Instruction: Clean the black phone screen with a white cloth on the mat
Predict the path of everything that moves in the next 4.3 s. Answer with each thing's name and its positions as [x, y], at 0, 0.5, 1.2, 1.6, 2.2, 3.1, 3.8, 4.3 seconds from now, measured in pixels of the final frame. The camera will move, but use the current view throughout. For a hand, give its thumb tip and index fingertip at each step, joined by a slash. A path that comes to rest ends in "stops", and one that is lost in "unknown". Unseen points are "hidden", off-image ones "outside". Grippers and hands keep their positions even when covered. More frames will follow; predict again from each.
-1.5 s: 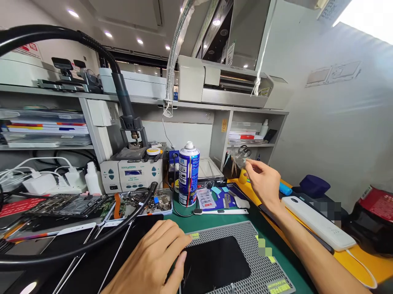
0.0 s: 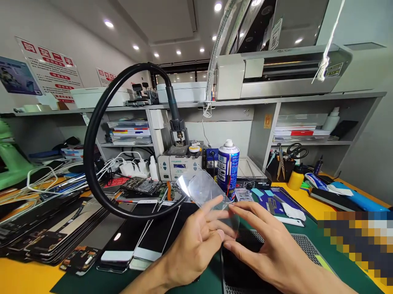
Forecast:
clear plastic film: [209, 204] [215, 211] [211, 219] [204, 211] [204, 214] [204, 214] [206, 219] [208, 222]
left hand: [230, 231]/[223, 198] [188, 189]/[213, 197] [229, 224]/[227, 205] [226, 224]/[230, 208] [220, 221]/[225, 209] [220, 224]/[227, 212] [222, 228]/[227, 216] [226, 230]/[228, 217]
right hand: [232, 238]/[227, 210] [237, 240]/[229, 204] [236, 244]/[224, 217] [248, 235]/[232, 215] [285, 167]/[287, 172] [274, 174]/[278, 171] [282, 172]/[284, 171] [261, 190]/[261, 190]

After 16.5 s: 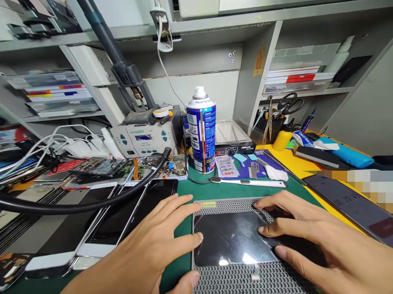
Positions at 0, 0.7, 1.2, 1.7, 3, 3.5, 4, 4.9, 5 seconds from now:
clear plastic film: [236, 238] [238, 237] [239, 236] [241, 237] [248, 238] [248, 238] [248, 238] [247, 237] [244, 236]
left hand: [183, 267]/[203, 242] [205, 293]/[213, 238] outside/[234, 237] outside/[253, 238] outside/[276, 236] [298, 292]/[280, 236] [301, 293]/[283, 237] outside/[284, 228] [259, 279]/[265, 220]

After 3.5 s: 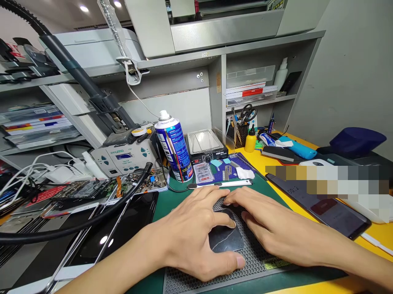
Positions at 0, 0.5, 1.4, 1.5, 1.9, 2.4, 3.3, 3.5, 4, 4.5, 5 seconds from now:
black phone screen: [218, 235] [218, 235] [218, 235] [218, 235] [218, 235] [219, 231] [197, 195] [192, 208] [195, 209] [194, 212] [199, 218]
clear plastic film: [218, 235] [218, 235] [215, 234] [212, 234] [212, 234] [216, 234] [194, 197] [188, 211] [190, 210] [189, 213] [194, 218]
left hand: [244, 270]/[238, 228] [245, 271]/[240, 228] [233, 275]/[238, 220] [213, 265]/[224, 216] [192, 264]/[196, 209] [191, 273]/[195, 216] [152, 190]/[164, 185] [187, 197]/[195, 191] [183, 197]/[187, 212] [181, 198]/[189, 210] [186, 204]/[194, 217]
right hand: [244, 216]/[228, 215] [245, 217]/[227, 214] [246, 210]/[227, 206] [245, 209]/[226, 204] [237, 204]/[225, 198] [224, 211]/[213, 200] [187, 202]/[198, 199] [177, 211]/[190, 208] [186, 198]/[210, 210] [186, 192]/[197, 207] [186, 199]/[206, 211]

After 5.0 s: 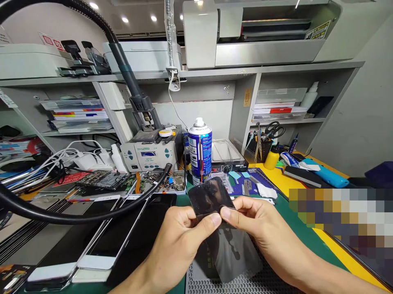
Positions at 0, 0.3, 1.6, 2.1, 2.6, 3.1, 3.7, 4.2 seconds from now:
black phone screen: [223, 230] [225, 227] [225, 241] [228, 242] [227, 242] [228, 244] [231, 248] [230, 245]
clear plastic film: [223, 230] [225, 227] [225, 241] [228, 242] [227, 242] [228, 244] [231, 248] [230, 245]
left hand: [222, 214]/[226, 229] [220, 212]/[224, 224] [226, 225]/[236, 220] [228, 224]/[236, 234] [228, 229]/[236, 238] [231, 233]/[230, 250] [237, 239]/[231, 260] [232, 238]/[229, 259]
right hand: [223, 208]/[238, 224] [228, 200]/[240, 226] [219, 218]/[214, 212] [226, 208]/[225, 223] [223, 207]/[222, 213] [231, 201]/[246, 227] [225, 214]/[233, 214] [236, 195]/[246, 227]

